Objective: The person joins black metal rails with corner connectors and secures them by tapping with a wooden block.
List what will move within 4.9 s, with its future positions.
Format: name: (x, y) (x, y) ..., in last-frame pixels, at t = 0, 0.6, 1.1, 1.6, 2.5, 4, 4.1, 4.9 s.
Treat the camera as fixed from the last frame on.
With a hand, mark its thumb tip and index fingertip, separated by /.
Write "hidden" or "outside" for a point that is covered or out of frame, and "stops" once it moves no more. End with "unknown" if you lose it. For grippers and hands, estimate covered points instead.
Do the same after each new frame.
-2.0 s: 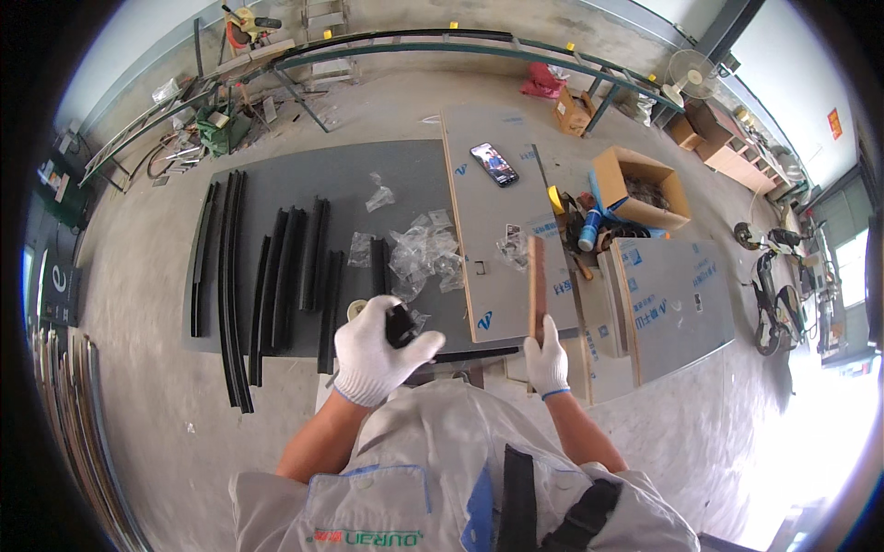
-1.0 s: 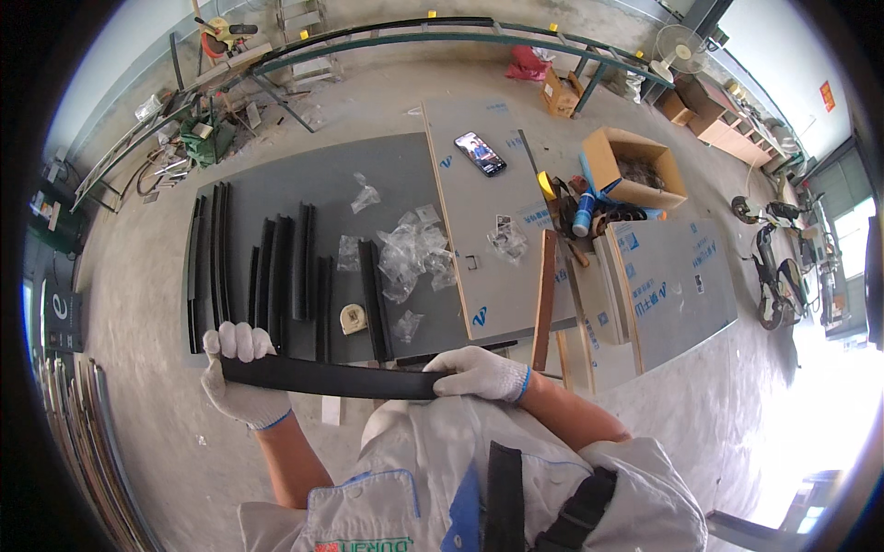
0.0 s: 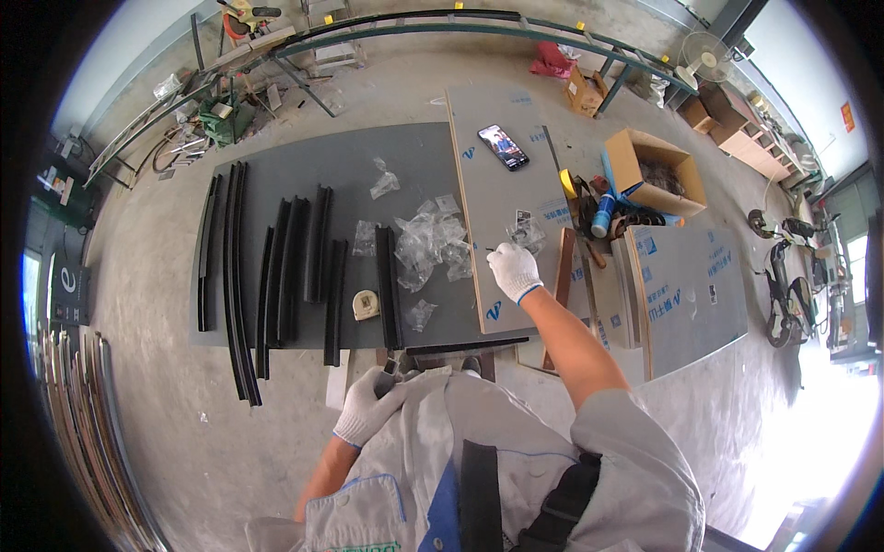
black metal rail: (388, 373) (414, 360) (429, 370) (428, 372) (428, 367) (366, 329) (366, 331) (376, 329)
long wooden block: (562, 293) (562, 293) (562, 293) (562, 293) (562, 293) (488, 278) (448, 308) (530, 255)
small metal corner connector: (492, 253) (454, 353) (450, 358) (443, 362) (439, 357) (416, 294) (417, 294) (427, 292)
left hand: (402, 389)/(393, 384) (436, 377)/(417, 344) (445, 390)/(428, 352) (444, 392)/(425, 355) (445, 386)/(425, 349) (404, 314)/(389, 294) (404, 315)/(388, 295) (423, 317)/(403, 293)
right hand: (491, 265)/(494, 263) (471, 350)/(468, 343) (471, 369)/(468, 358) (466, 371)/(464, 361) (478, 377)/(456, 363) (512, 369)/(506, 325) (509, 370)/(503, 326) (537, 353)/(527, 301)

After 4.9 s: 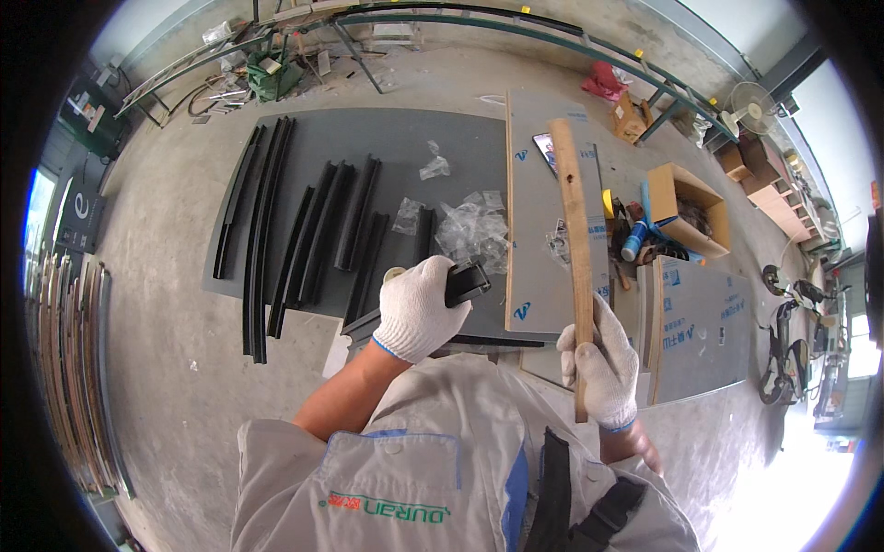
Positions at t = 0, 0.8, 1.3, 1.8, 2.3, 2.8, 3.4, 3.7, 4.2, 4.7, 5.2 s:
black metal rail: (414, 305) (454, 336) (454, 343) (469, 344) (481, 335) (436, 347) (431, 349) (429, 340) (405, 321) (420, 300) (430, 311)
long wooden block: (579, 262) (573, 220) (631, 255) (604, 245) (567, 241) (527, 305) (511, 329) (531, 316) (508, 342) (623, 285) (581, 296)
small metal corner connector: (481, 277) (519, 317) (517, 331) (519, 334) (502, 334) (484, 333) (477, 332) (473, 331) hidden hidden hidden
left hand: (463, 302)/(449, 274) (489, 336)/(485, 310) (497, 350)/(489, 319) (504, 355)/(490, 325) (515, 357)/(491, 343) (504, 360)/(470, 340) (501, 365)/(474, 332) (496, 363)/(466, 321) (470, 320)/(458, 296) (464, 261)/(448, 255) (461, 318)/(433, 308)
right hand: (570, 355)/(569, 304) (532, 312)/(538, 278) (521, 323)/(543, 295) (522, 324)/(539, 290) (509, 323)/(520, 290) (560, 369)/(574, 315) (555, 397)/(549, 356) (571, 387)/(561, 342) (559, 397)/(562, 354) (609, 349)/(601, 306) (594, 336)/(594, 293)

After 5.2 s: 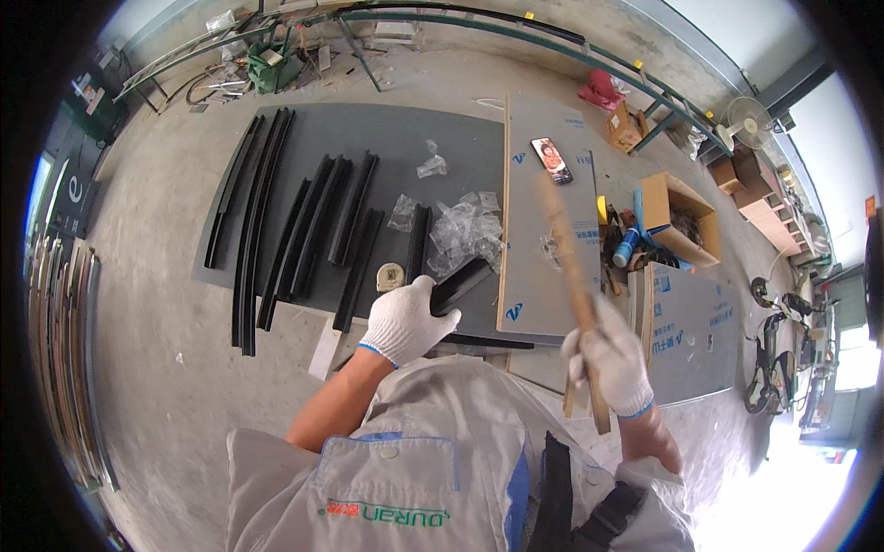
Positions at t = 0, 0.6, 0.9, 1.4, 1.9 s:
black metal rail: (425, 306) (417, 322) (354, 216) (347, 207) (347, 207)
long wooden block: (577, 297) (554, 316) (554, 339) (593, 309) (593, 324)
left hand: (456, 315)/(428, 304) (451, 305)/(421, 293) (369, 253)/(349, 243) (376, 265)/(362, 234) (392, 345)/(377, 324)
right hand: (589, 336)/(590, 294) (560, 356)/(556, 319) (557, 355)/(558, 330) (590, 312)/(613, 295) (548, 265)/(552, 248)

